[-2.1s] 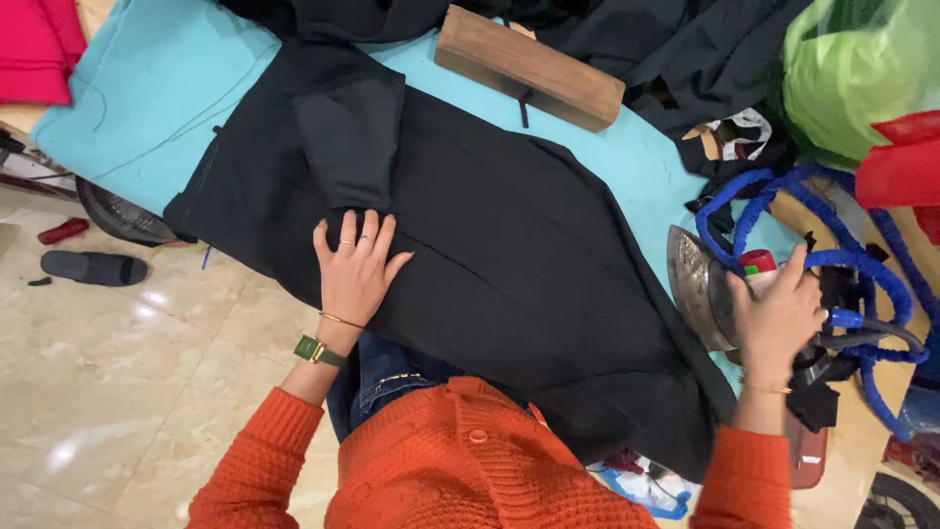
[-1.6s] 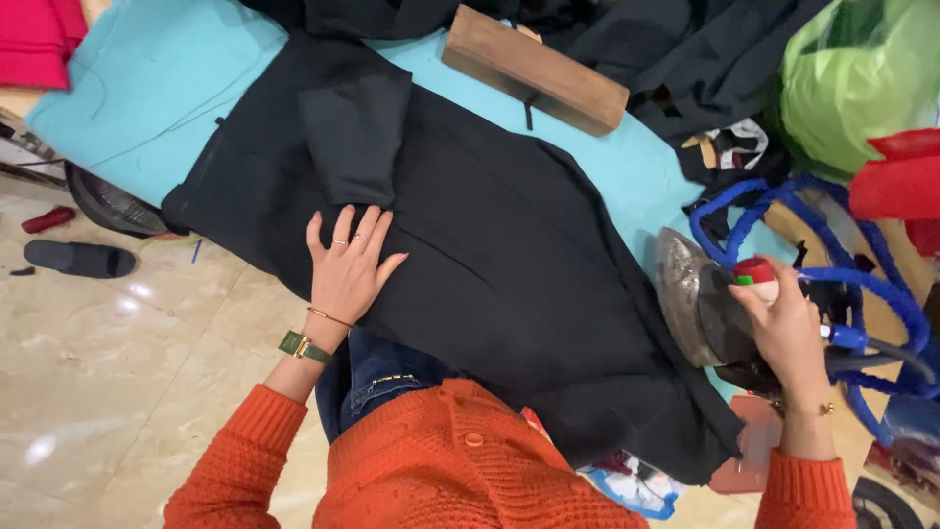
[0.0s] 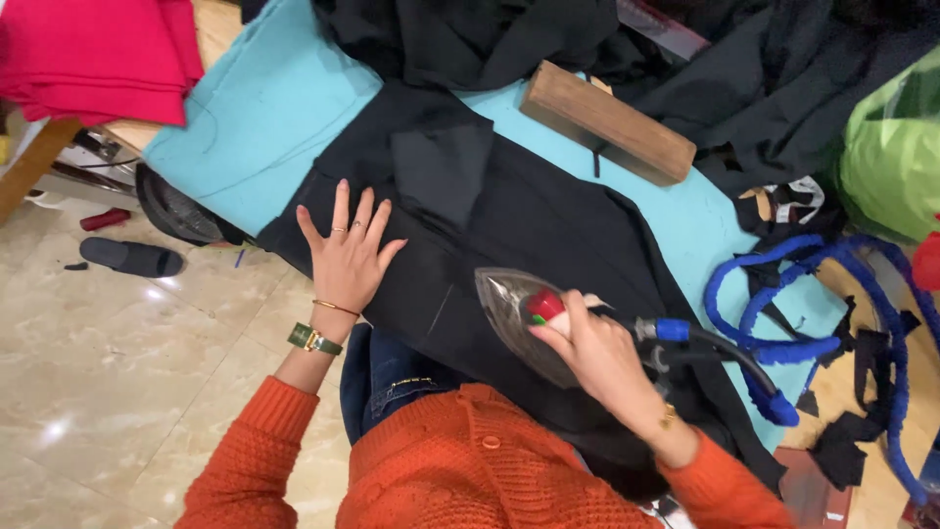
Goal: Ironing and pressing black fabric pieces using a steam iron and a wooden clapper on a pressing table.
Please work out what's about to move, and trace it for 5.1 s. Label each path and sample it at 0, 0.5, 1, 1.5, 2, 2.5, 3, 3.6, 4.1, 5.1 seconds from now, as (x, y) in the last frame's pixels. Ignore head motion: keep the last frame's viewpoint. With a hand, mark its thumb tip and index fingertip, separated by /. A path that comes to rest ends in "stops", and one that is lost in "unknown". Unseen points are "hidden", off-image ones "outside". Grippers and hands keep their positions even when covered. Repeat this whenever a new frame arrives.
steam iron with red handle: (546, 326) (554, 337) (554, 337) (554, 337) (555, 332) (535, 327) (485, 276) (475, 271) (445, 246) (576, 341)
large black garment panel: (507, 257) (507, 257) (507, 257) (507, 257) (507, 257) (507, 257) (507, 257) (498, 213) (499, 264) (499, 264)
left hand: (405, 239)/(386, 203) (394, 234)/(380, 194) (389, 220)/(381, 197) (381, 220)/(384, 197) (421, 255)/(418, 223) (423, 267)/(431, 226) (381, 233)/(372, 188) (302, 175)/(292, 173) (316, 166)/(295, 144) (416, 261)/(410, 230)
right hand: (536, 332)/(559, 308) (431, 189)/(389, 154) (486, 169)/(473, 165) (539, 207)/(538, 210) (551, 333)/(554, 289) (529, 338)/(539, 295) (472, 271)/(487, 240) (458, 263)/(474, 236) (424, 233)/(447, 217) (577, 347)/(589, 322)

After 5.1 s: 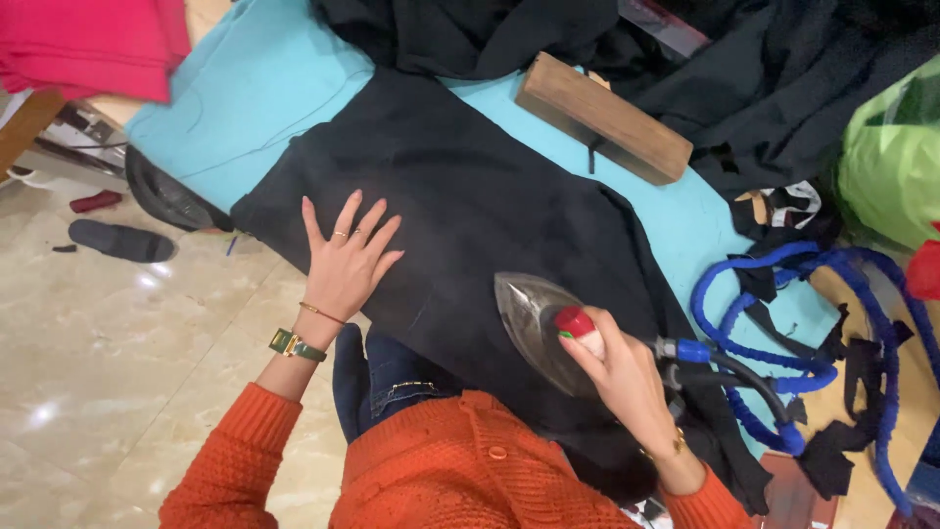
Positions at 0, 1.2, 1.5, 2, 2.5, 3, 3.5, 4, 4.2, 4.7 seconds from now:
steam iron with red handle: (564, 336) (566, 331) (578, 338) (581, 334) (575, 350) (726, 463) (784, 356) (736, 273) (733, 268) (740, 257)
wooden clapper block: (604, 118) (604, 118) (604, 118) (597, 117) (550, 214) (496, 268) (496, 266) (497, 268) (432, 214) (218, 85)
left hand: (405, 250)/(399, 218) (358, 204)/(348, 179) (546, 140)/(575, 97) (601, 153)/(632, 92) (547, 264)/(604, 185) (496, 307)/(536, 265) (497, 305)/(540, 261) (496, 303)/(534, 256) (445, 253)/(463, 190) (274, 100)/(228, 31)
right hand: (565, 342)/(577, 317) (560, 333)/(582, 323) (570, 344)/(600, 335) (564, 346)/(598, 335) (559, 379)/(587, 352) (728, 467)/(748, 435) (771, 334)/(800, 319) (730, 240)/(768, 205) (754, 237)/(786, 217) (645, 345)/(671, 324)

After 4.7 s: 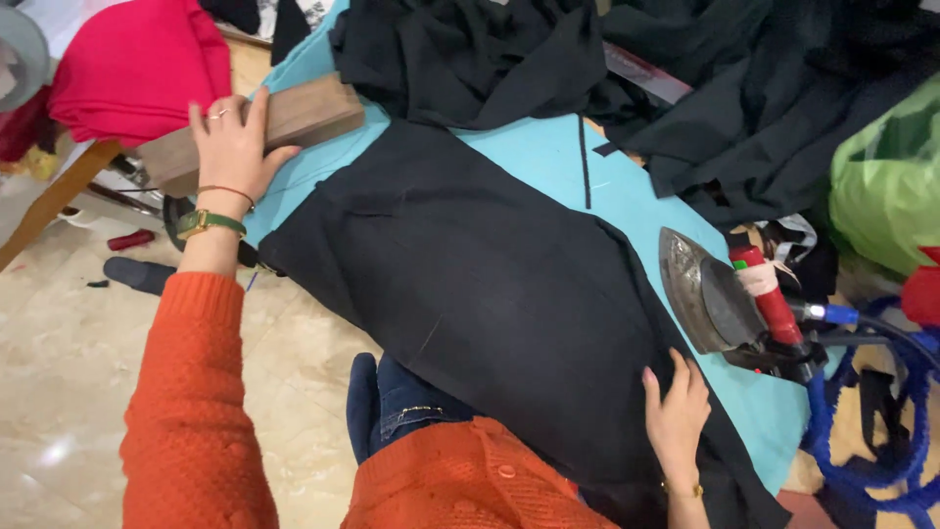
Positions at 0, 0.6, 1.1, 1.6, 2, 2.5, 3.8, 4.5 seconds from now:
large black garment panel: (507, 301) (546, 370) (537, 366) (537, 366) (537, 366) (537, 366) (535, 341) (671, 440)
brown rounded pressing pad: hidden hidden outside outside outside outside (672, 33) (466, 276)
left hand: (299, 147)/(264, 91) (395, 228)/(382, 205) (414, 234)/(399, 203) (414, 220)/(394, 178) (415, 221)/(390, 169) (416, 215)/(391, 164) (428, 307)/(416, 309) (567, 476)/(554, 464)
right hand: (648, 375)/(673, 353) (829, 472)/(837, 481) (624, 221)/(633, 201) outside outside outside (770, 46)/(739, 25) (541, 381)/(515, 366)

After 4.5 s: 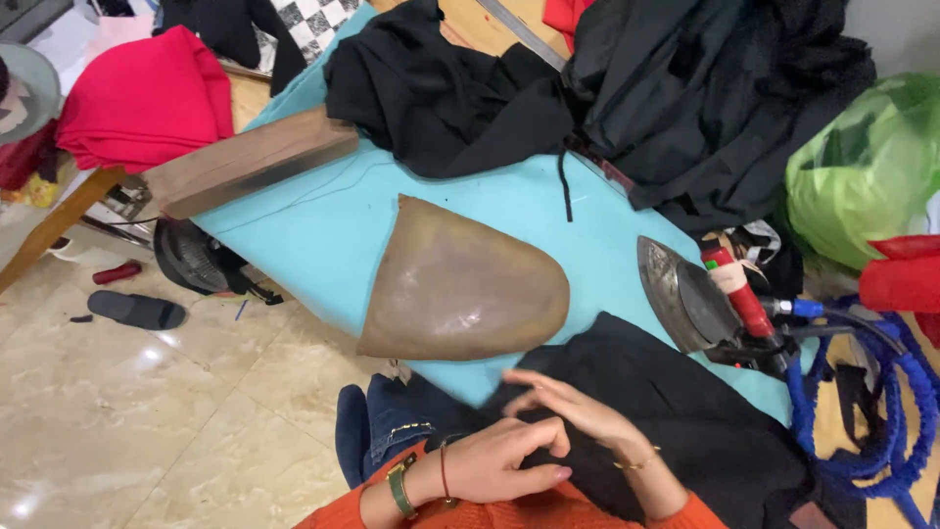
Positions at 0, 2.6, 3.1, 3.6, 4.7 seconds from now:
large black garment panel: (661, 426) (474, 347) (426, 253) (414, 263) (397, 250)
right hand: (536, 384)/(509, 373) (919, 441)/(823, 396) (588, 250)/(585, 252) (581, 229)/(591, 218) (548, 308)/(551, 280)

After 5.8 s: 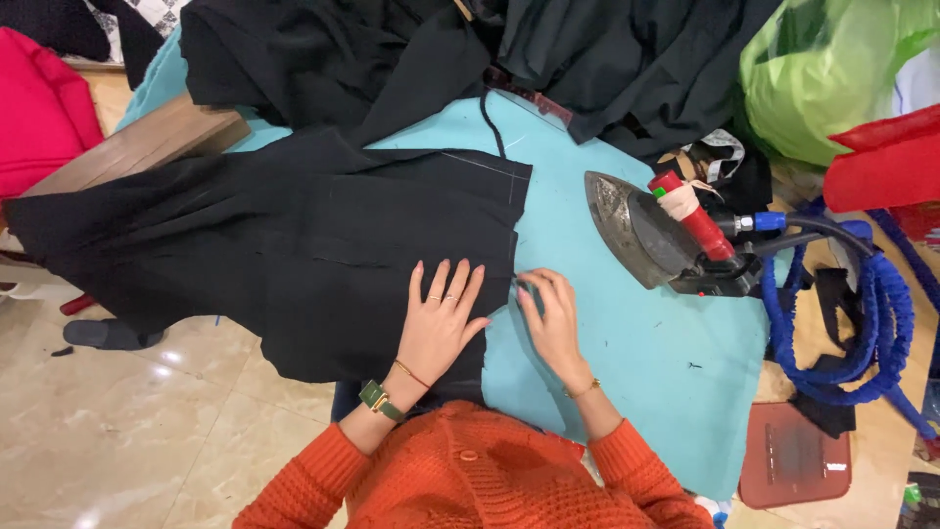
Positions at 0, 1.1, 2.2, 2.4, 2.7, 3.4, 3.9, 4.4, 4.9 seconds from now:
steam iron with red handle: (658, 232) (631, 263) (542, 302) (565, 308) (582, 319) (463, 297) (502, 298) (564, 319) (649, 329)
left hand: (491, 317)/(485, 269) (488, 315)/(478, 272) (325, 246)/(302, 233) (323, 246)/(301, 232) (324, 246)/(300, 232) (370, 286)/(358, 247) (354, 281)/(348, 248) (353, 282)/(348, 247) (322, 240)/(317, 212)
right hand: (521, 290)/(520, 273) (625, 247)/(638, 208) (537, 299)/(552, 268) (567, 305)/(582, 277) (584, 316)/(599, 291) (462, 290)/(480, 256) (506, 297)/(526, 269) (566, 313)/(587, 291) (656, 304)/(677, 300)

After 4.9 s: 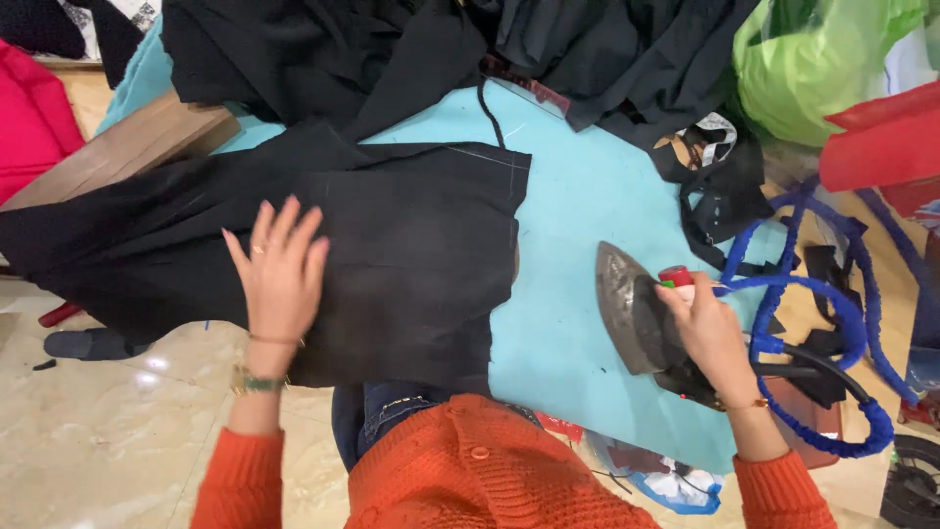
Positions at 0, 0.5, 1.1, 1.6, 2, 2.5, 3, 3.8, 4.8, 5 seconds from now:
steam iron with red handle: (655, 314) (685, 320) (685, 320) (668, 311) (596, 302) (562, 285) (577, 293) (635, 313) stops
large black garment panel: (323, 247) (321, 254) (303, 238) (329, 248) (329, 248) (329, 248) (329, 248) (330, 257) (371, 114) (330, 196)
left hand: (323, 240)/(317, 211) (286, 171)/(269, 164) (266, 141)/(217, 73) (494, 311)/(491, 266) (489, 308)/(484, 264) (417, 299)/(392, 261) (395, 295)/(378, 265) (241, 193)/(231, 192) unknown
right hand: (659, 289)/(679, 284) (502, 176)/(502, 141) (528, 165)/(533, 132) (658, 288)/(686, 256) (596, 298)/(596, 257) (560, 288)/(564, 249) (577, 287)/(587, 259) (499, 178)/(500, 145) (662, 204)/(627, 174) (561, 360)/(517, 328)

